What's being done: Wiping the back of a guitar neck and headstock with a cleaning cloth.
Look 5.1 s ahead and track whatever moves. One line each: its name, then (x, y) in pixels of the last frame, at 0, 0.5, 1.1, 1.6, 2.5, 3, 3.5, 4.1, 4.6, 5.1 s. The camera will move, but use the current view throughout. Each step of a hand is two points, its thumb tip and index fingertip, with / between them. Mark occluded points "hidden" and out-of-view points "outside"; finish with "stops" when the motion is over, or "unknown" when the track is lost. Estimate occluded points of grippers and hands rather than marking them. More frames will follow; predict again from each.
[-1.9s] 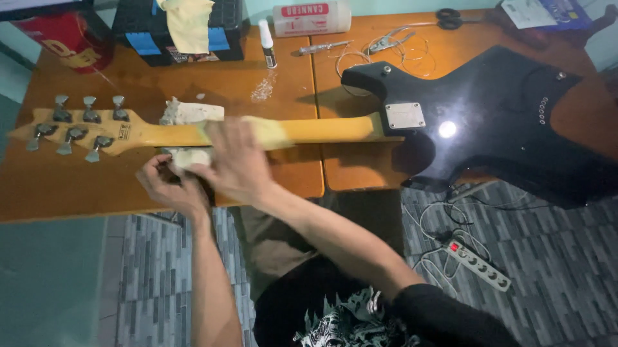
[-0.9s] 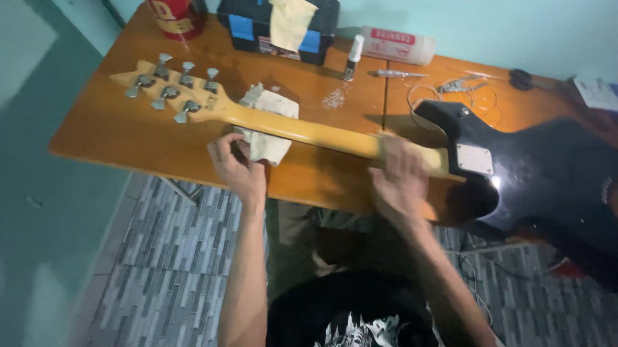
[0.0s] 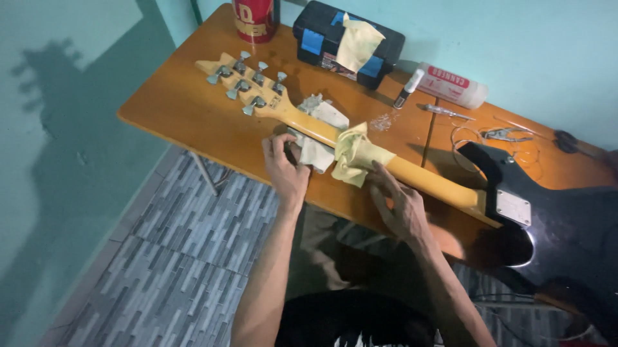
yellow cleaning cloth: (357, 154) (294, 98) (437, 192) (292, 102) (281, 122) (425, 183) (288, 109) (258, 90) (308, 135) (274, 108)
left hand: (291, 147)/(292, 143) (298, 144)/(291, 142) (295, 147)/(293, 144) (292, 144)/(292, 146) (221, 101)/(202, 81) (237, 101)/(197, 64) (240, 111)/(193, 68) (226, 112)/(189, 67) (230, 110)/(191, 68) (230, 110)/(190, 72)
right hand: (369, 193)/(372, 161) (283, 135)/(271, 109) (444, 203)/(439, 173) (293, 133)/(275, 99) (278, 121)/(283, 101) (422, 212)/(432, 172) (279, 118)/(276, 97) (248, 90)/(237, 62) (329, 163)/(316, 136) (280, 126)/(269, 97)

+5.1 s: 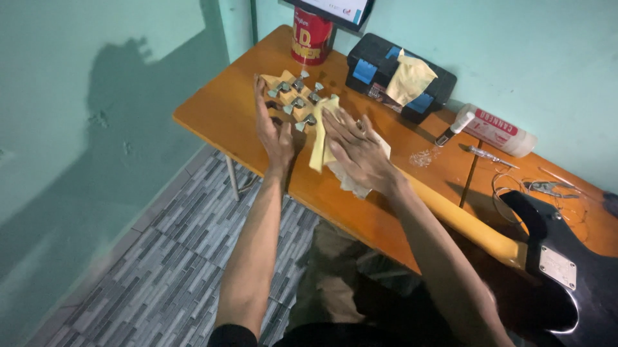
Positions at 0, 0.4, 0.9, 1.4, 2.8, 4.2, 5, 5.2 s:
yellow cleaning cloth: (324, 128) (328, 109) (325, 101) (384, 170) (317, 123) (299, 120) (316, 121) (313, 121)
left hand: (285, 124)/(254, 84) (281, 124)/(253, 84) (281, 122)/(257, 81) (282, 124)/(254, 82) (281, 122)/(257, 82) (281, 106)/(259, 79) (312, 118)/(300, 123) (306, 111)/(297, 132)
right hand: (328, 147)/(321, 117) (305, 120)/(318, 92) (295, 116)/(318, 93) (393, 199)/(374, 174) (312, 148)/(301, 115) (298, 141)/(289, 103) (386, 163)/(350, 130) (416, 231)/(382, 196)

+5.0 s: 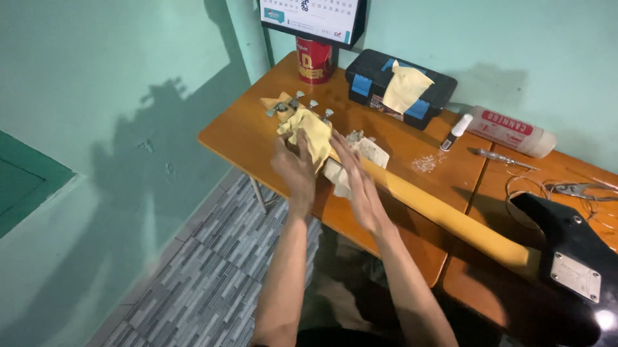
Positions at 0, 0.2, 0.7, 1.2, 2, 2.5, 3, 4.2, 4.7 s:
yellow cleaning cloth: (308, 133) (310, 134) (309, 131) (309, 133) (311, 139) (313, 134) (312, 134) (257, 124) (263, 108)
left hand: (304, 131)/(295, 136) (301, 125)/(298, 145) (311, 124)/(299, 135) (300, 122)/(299, 136) (305, 131)/(303, 133) (320, 120)/(304, 128) (304, 124)/(303, 125) (259, 115)/(263, 119) (275, 129)/(276, 128)
right hand: (354, 166)/(328, 139) (389, 229)/(362, 197) (421, 188)/(432, 170) (405, 189)/(429, 176) (410, 188)/(424, 180) (408, 189)/(423, 181) (408, 191)/(424, 182) stops

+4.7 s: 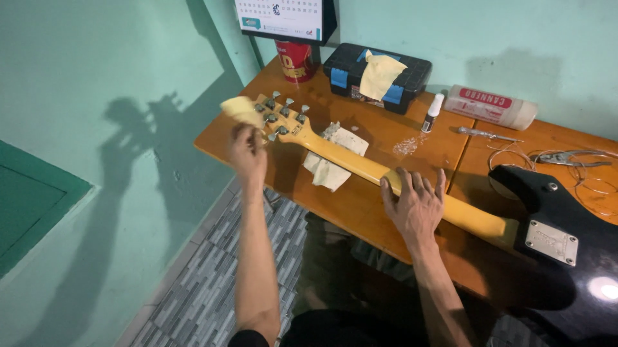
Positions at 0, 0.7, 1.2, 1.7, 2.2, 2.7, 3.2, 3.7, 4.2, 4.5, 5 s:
yellow cleaning cloth: (242, 112) (275, 111) (276, 117) (277, 117) (281, 118) (272, 125) (256, 110) (268, 117) (222, 108) (256, 104) (259, 114)
left hand: (256, 130)/(258, 129) (265, 110)/(265, 129) (265, 113)/(268, 131) (268, 110)/(270, 131) (279, 113)/(269, 128) (268, 119)/(267, 132) (237, 99)/(254, 112) (249, 107)/(255, 121) (188, 95)/(194, 96) (260, 109)/(254, 103) (243, 110)/(240, 117)

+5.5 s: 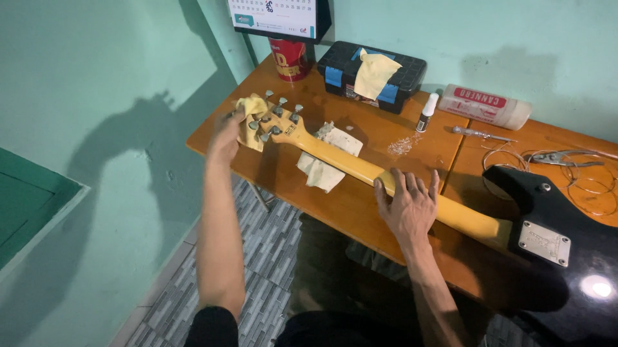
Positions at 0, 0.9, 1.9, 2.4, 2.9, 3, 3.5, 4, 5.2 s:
left hand: (249, 111)/(252, 113) (246, 105)/(244, 122) (250, 112)/(251, 123) (244, 100)/(246, 121) (248, 102)/(247, 121) (253, 97)/(243, 118) (241, 120)/(240, 129) (259, 117)/(257, 133) (265, 112)/(258, 133)

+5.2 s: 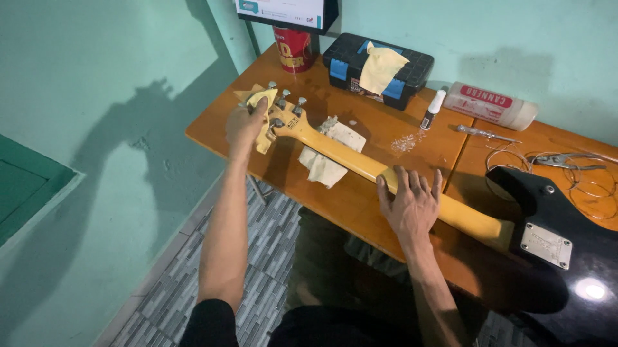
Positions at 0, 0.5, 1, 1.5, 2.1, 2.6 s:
yellow cleaning cloth: (263, 111) (269, 108) (268, 116) (268, 126) (266, 126) (270, 120)
left hand: (268, 103)/(259, 124) (275, 103)/(265, 122) (274, 108)/(265, 123) (265, 125)/(267, 136) (271, 118)/(274, 132) (279, 120)/(276, 139)

